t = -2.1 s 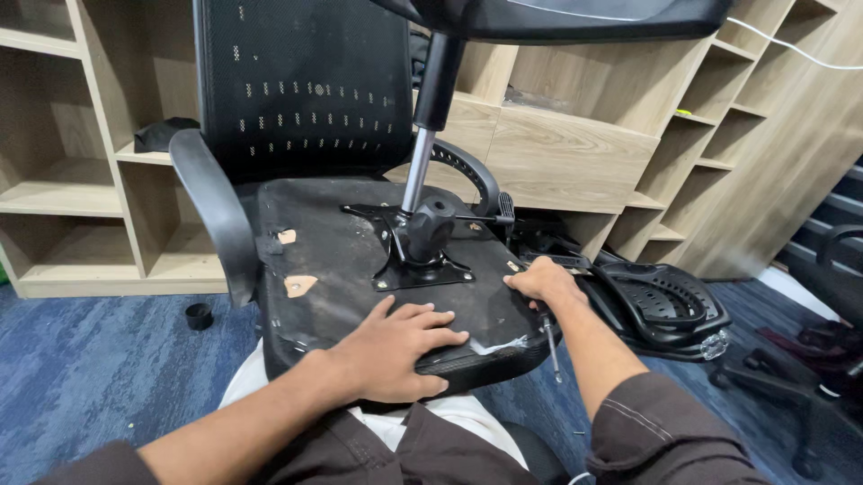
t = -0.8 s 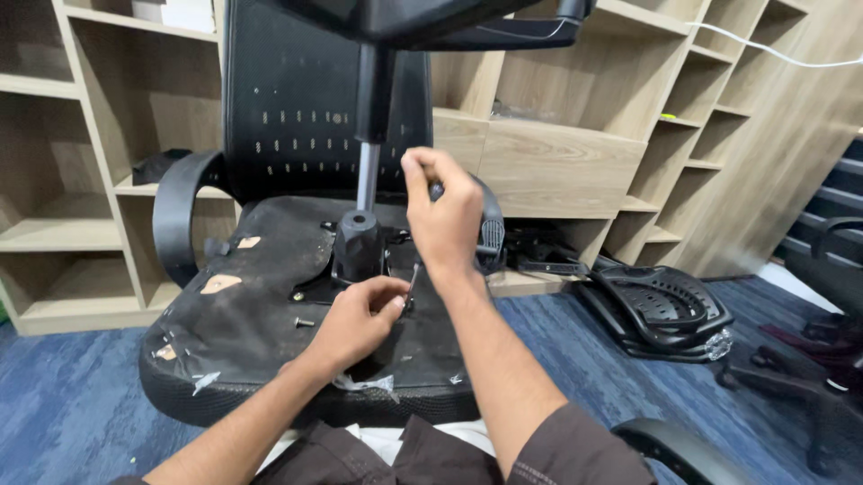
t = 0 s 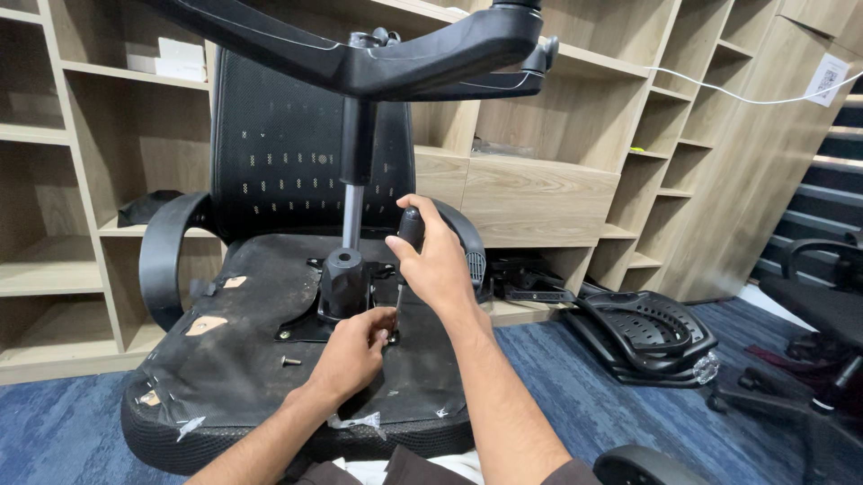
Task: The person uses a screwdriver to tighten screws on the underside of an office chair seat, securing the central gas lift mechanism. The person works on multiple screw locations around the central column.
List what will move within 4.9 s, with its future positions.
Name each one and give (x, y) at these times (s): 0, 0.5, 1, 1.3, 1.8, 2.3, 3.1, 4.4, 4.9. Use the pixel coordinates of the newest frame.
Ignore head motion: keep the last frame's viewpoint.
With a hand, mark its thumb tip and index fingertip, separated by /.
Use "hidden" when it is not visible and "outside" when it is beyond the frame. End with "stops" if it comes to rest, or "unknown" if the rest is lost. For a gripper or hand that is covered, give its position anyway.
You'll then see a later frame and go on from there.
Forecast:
black-handled screwdriver: (407, 253) (412, 252) (420, 253) (425, 252) (427, 256) (428, 251) (422, 247) (419, 233) (424, 231)
left hand: (382, 332)/(395, 312) (389, 333)/(395, 314) (394, 331)/(402, 314) (397, 331)/(403, 313) (397, 327)/(405, 308) (403, 322)/(411, 301) (415, 252)/(417, 233) (428, 237)/(414, 213) (427, 233)/(424, 212)
right hand: (392, 240)/(404, 202) (397, 241)/(409, 205) (406, 241)/(417, 205) (411, 235)/(425, 204) (424, 216)/(438, 195) (419, 207)/(432, 192) (421, 198)/(422, 182) (423, 195)/(427, 176) (437, 191)/(431, 177)

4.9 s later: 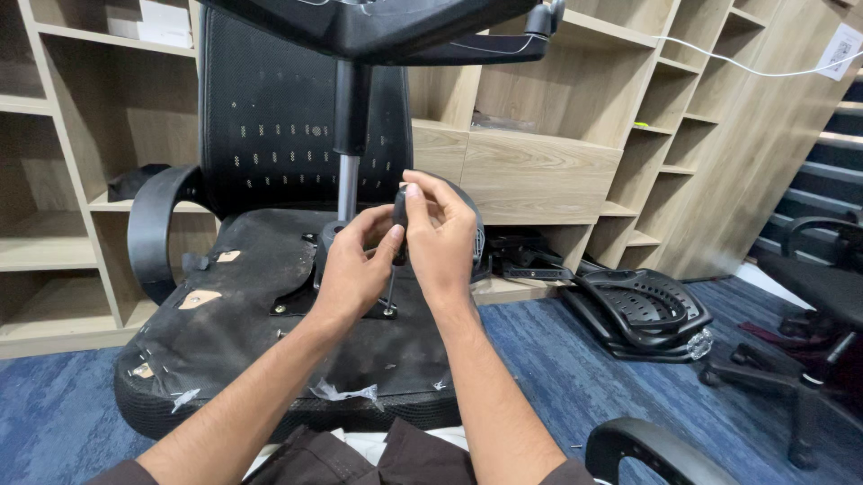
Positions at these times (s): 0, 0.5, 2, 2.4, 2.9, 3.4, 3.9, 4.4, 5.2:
right hand: (408, 184)/(403, 171) (406, 189)/(406, 178) (403, 196)/(403, 175) (404, 195)/(402, 175) (397, 200)/(398, 176) (392, 201)/(399, 180) (397, 199)/(404, 175) (406, 197)/(408, 169) (404, 196)/(403, 174)

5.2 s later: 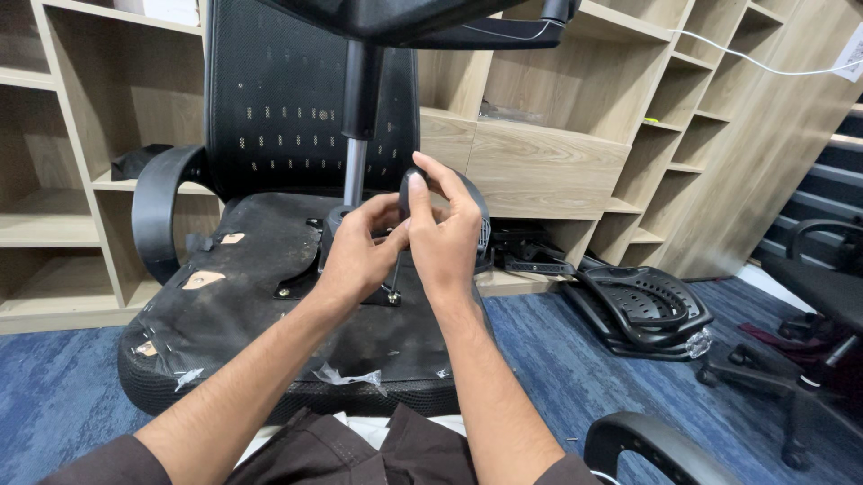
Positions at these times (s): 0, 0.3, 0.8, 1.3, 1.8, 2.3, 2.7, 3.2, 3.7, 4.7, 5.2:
left hand: (415, 223)/(411, 199) (410, 232)/(401, 206) (416, 233)/(407, 213) (401, 223)/(404, 206) (405, 224)/(407, 209) (410, 233)/(413, 220) (413, 235)/(408, 225) (414, 239)/(415, 224) (418, 242)/(417, 227) (414, 239)/(398, 227) (414, 244)/(398, 237)
right hand: (413, 178)/(413, 157) (401, 184)/(411, 160) (408, 182)/(419, 155) (410, 185)/(407, 152) (405, 196)/(401, 164) (405, 207)/(401, 168) (395, 205)/(390, 170) (401, 201)/(396, 169) (402, 198)/(396, 173) (397, 199)/(407, 165) (394, 200)/(408, 172)

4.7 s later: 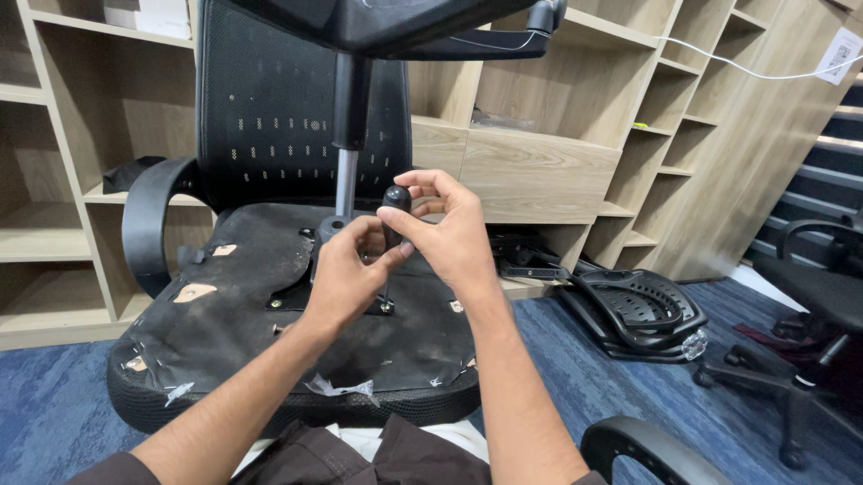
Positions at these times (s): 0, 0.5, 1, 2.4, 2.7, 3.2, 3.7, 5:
left hand: (404, 251)/(388, 239) (404, 256)/(388, 249) (401, 248)/(394, 233) (408, 254)/(408, 251) (406, 255)/(411, 246) (400, 249)/(412, 247) (404, 254)/(409, 239) (406, 249)/(414, 230)

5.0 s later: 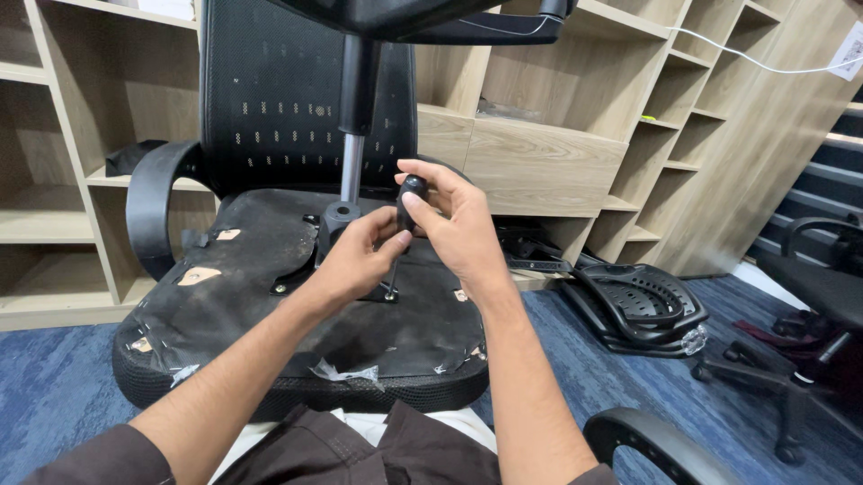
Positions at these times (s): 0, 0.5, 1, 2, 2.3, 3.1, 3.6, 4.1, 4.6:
black-handled screwdriver: (405, 222) (406, 223) (405, 223) (401, 214) (434, 232) (527, 283) (535, 285) (530, 285) (525, 286)
left hand: (415, 234)/(423, 216) (416, 240)/(411, 230) (416, 243)/(411, 224) (402, 251)/(396, 239) (431, 260)/(432, 240) (504, 328)/(509, 310) stops
right hand: (404, 199)/(404, 165) (407, 190)/(403, 165) (393, 174)/(407, 159) (409, 155)/(390, 178) (427, 153)/(414, 192) (545, 189)/(527, 233) (560, 193)/(541, 236) (552, 191)/(532, 232) (547, 185)/(524, 225)

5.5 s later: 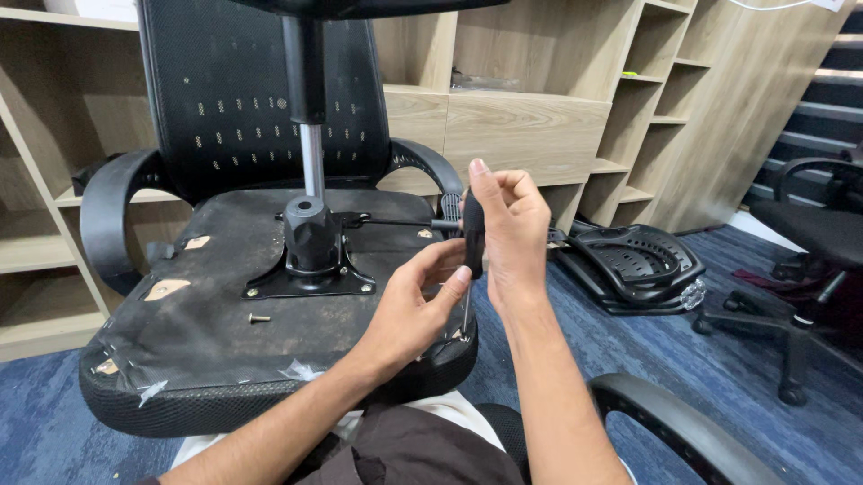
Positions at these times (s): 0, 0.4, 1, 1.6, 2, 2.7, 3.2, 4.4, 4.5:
left hand: (468, 274)/(472, 244) (478, 268)/(477, 246) (493, 268)/(475, 245) (484, 258)/(488, 243) (483, 255)/(484, 236) (492, 263)/(480, 242) (481, 253)/(484, 237) (490, 257)/(487, 238) (491, 257)/(494, 239)
right hand: (479, 165)/(478, 184) (469, 186)/(474, 176) (471, 196)/(483, 172) (497, 194)/(489, 172) (500, 194)/(491, 172) (481, 199)/(488, 170) (496, 195)/(490, 172) (491, 198)/(496, 165) (497, 192)/(489, 164)

